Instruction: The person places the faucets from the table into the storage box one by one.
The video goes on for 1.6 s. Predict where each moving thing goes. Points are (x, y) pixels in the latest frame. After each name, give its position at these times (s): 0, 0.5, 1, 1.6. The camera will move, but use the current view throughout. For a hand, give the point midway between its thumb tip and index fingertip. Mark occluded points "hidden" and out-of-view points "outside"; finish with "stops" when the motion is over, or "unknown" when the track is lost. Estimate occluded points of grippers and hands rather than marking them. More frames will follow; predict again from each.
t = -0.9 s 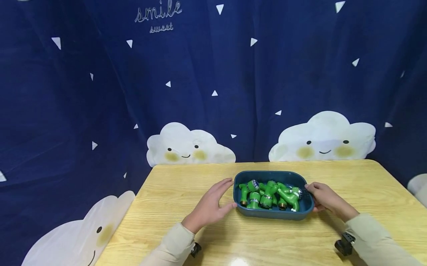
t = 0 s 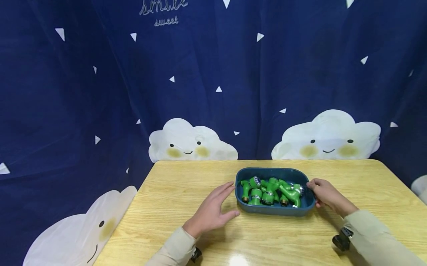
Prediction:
dark teal storage box of green faucets: (276, 191) (271, 185) (267, 179) (267, 176)
right hand: (309, 188) (303, 180) (298, 173) (297, 171)

